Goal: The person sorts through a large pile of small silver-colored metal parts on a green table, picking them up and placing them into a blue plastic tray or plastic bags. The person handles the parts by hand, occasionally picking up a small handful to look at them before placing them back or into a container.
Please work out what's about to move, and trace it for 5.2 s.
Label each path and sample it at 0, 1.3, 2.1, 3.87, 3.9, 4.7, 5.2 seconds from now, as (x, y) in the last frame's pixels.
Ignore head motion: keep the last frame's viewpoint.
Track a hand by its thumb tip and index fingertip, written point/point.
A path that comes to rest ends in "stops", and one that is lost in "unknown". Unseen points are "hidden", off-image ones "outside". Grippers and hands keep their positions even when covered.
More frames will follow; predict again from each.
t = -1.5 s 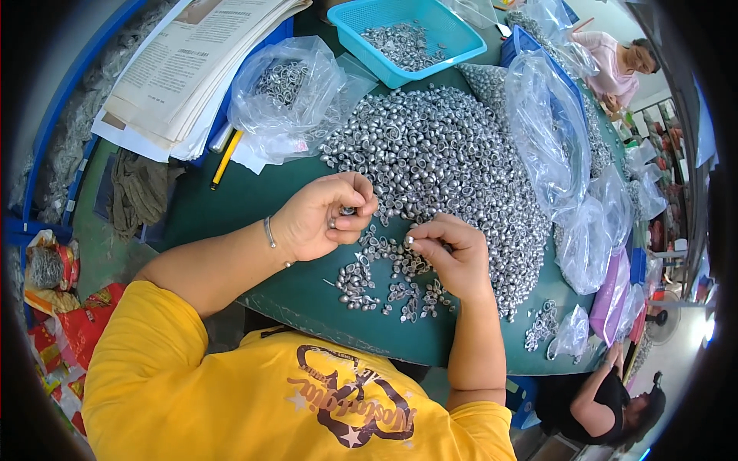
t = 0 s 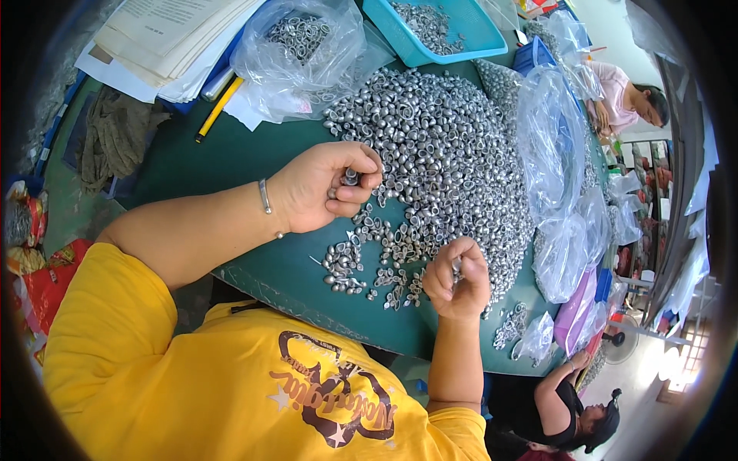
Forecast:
handful of silver metal caps: (348, 179) (350, 179) (347, 179) (335, 163) stops
left hand: (368, 162)/(373, 168) (370, 165)/(373, 167) (365, 165)/(371, 168) (351, 132)/(360, 148) stops
right hand: (460, 257)/(452, 259) (473, 247)/(460, 254) (404, 230)/(405, 223) (412, 239)/(415, 231) (415, 239)/(417, 231) (448, 247)/(448, 237) (374, 230)/(375, 221)

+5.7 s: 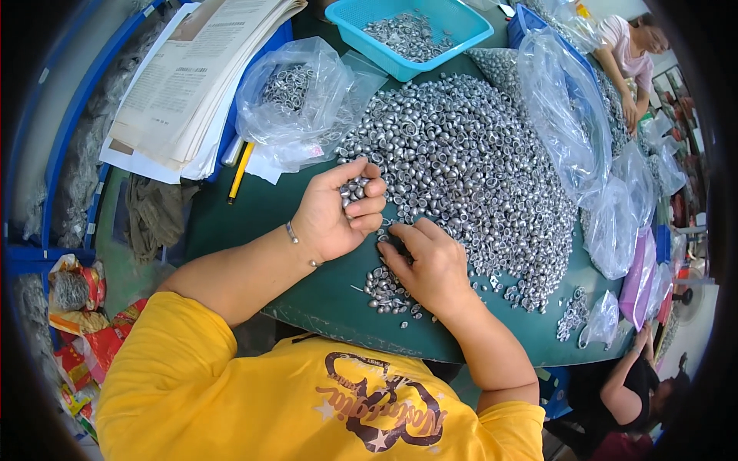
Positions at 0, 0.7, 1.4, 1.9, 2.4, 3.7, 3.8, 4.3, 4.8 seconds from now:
right hand: (391, 248)/(398, 237) (428, 240)/(423, 235) (415, 259)/(420, 247) (391, 277)/(386, 269) (390, 271)/(389, 264) (430, 276)/(420, 277) (430, 276)/(421, 277) (388, 295)/(394, 283) (435, 295)/(421, 296)

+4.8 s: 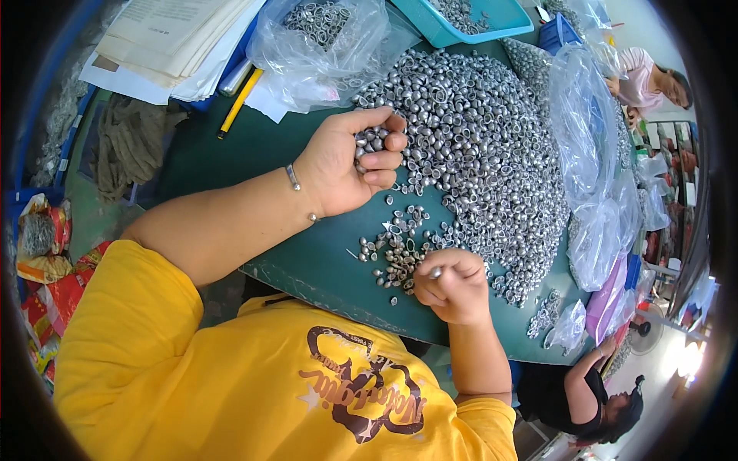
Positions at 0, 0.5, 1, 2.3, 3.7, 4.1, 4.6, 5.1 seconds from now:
right hand: (437, 275)/(424, 273) (387, 247)/(388, 234) (387, 245)/(388, 232) (460, 228)/(461, 220) (473, 197)/(465, 203) (508, 201)/(505, 221) (462, 209)/(469, 207) (490, 216)/(481, 217)

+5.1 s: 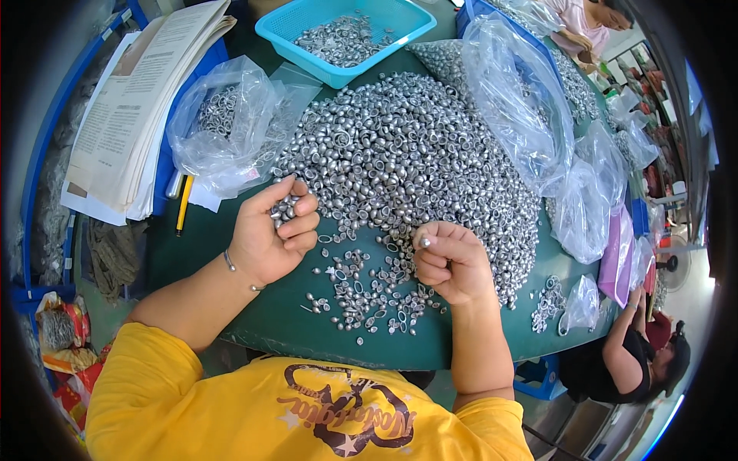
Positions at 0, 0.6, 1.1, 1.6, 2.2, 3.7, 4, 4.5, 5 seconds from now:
handful of silver metal caps: (284, 210) (286, 211) (285, 211) (286, 213) (381, 244) hidden hidden hidden hidden
small bunch of silver metal caps: hidden hidden (458, 253) (451, 224) hidden hidden hidden hidden hidden
left hand: (287, 178)/(298, 186) (289, 179)/(298, 188) (289, 180)/(300, 188) (290, 180)/(300, 190) (377, 202)/(385, 221) (372, 276)/(378, 272) (372, 279)/(373, 275) (377, 273)/(385, 268) (363, 257)/(368, 248)
right hand: (431, 237)/(420, 241) (401, 247)/(393, 238) (464, 235)/(456, 242) (432, 208)/(435, 198) (409, 223)/(389, 209) (437, 295)/(438, 284) (442, 301)/(439, 292) (439, 291)/(433, 285) (471, 257)/(464, 251)

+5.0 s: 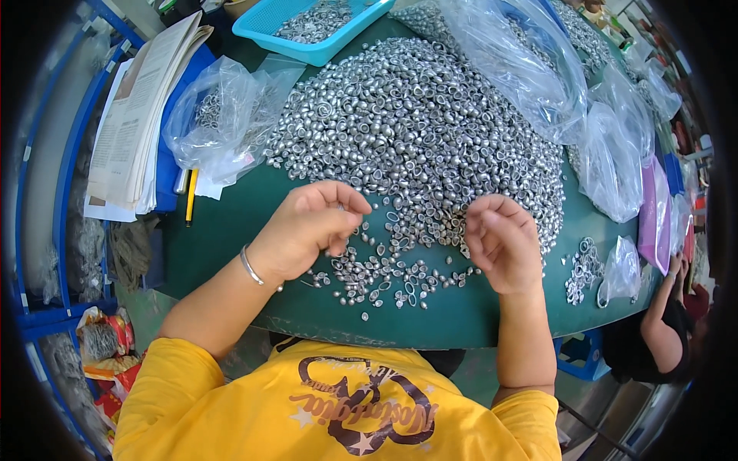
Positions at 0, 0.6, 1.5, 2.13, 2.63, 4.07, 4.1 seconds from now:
small bunch of silver metal rings: hidden hidden hidden (463, 284) hidden (540, 258) (541, 258)
left hand: (355, 223)/(360, 213) (384, 223)/(385, 222) (415, 279)/(414, 274) (406, 291)/(411, 286) (398, 243)/(400, 247) (356, 231)/(367, 228) (355, 231)/(365, 227)
right hand: (480, 216)/(471, 209) (445, 241)/(448, 237) (440, 287)/(438, 273) (467, 287)/(465, 283) (463, 302)/(462, 298) (527, 247)/(523, 249) (553, 246)/(546, 250)

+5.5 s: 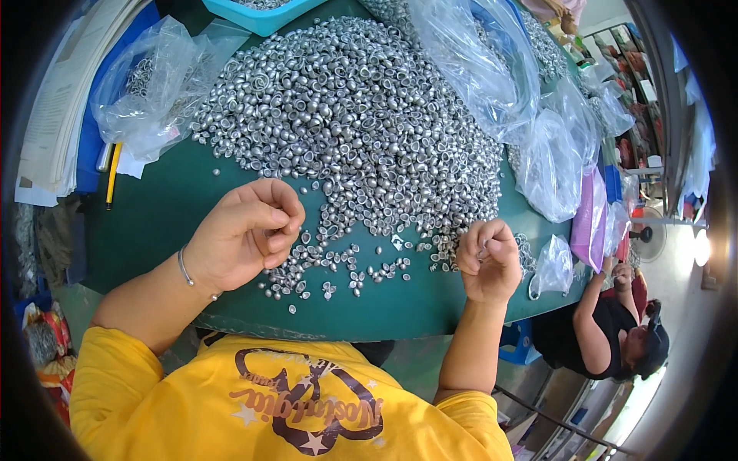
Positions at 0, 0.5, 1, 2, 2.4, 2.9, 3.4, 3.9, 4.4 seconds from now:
small bunch of silver metal rings: (483, 254) hidden hidden hidden hidden (404, 224) (384, 223) (365, 222) (347, 220)
left hand: (282, 213)/(289, 211) (281, 213)/(289, 212) (280, 214)/(288, 213) (274, 217)/(279, 207) (293, 244)/(293, 235) (263, 236)/(262, 229) (210, 151)/(210, 149) (250, 174)/(253, 175) (268, 246)/(265, 234)
right hand: (479, 239)/(477, 233) (447, 235)/(449, 228) (442, 247)/(447, 238) (341, 242)/(337, 232) (359, 229)/(354, 223) (392, 213)/(390, 213) (306, 223)/(294, 214) (334, 223)/(339, 215) (357, 221)/(359, 213)

